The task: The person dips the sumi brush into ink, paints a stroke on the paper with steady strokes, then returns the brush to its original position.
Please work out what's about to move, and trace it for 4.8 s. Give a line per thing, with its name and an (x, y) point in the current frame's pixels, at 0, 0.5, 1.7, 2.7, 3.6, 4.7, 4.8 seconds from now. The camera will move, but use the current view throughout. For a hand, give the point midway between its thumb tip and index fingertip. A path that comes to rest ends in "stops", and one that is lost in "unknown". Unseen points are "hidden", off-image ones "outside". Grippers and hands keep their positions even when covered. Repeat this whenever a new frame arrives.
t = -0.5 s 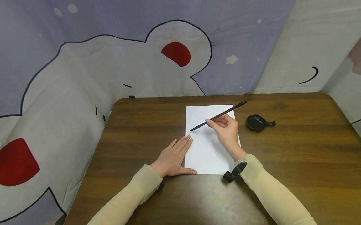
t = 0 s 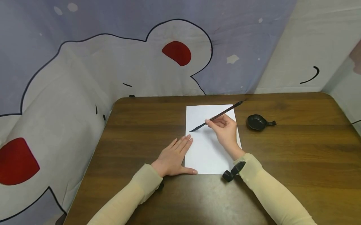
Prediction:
dark sumi brush: (218, 116) (218, 115) (220, 115) (227, 115) (232, 114) (240, 114) (240, 114)
right hand: (207, 120) (207, 121) (209, 120) (216, 120) (221, 120) (227, 120) (227, 120)

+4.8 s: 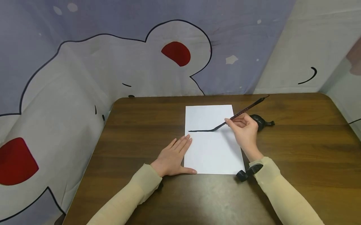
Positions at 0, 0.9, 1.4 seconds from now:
dark sumi brush: (239, 114) (245, 113) (248, 113)
right hand: (227, 120) (232, 120) (235, 120)

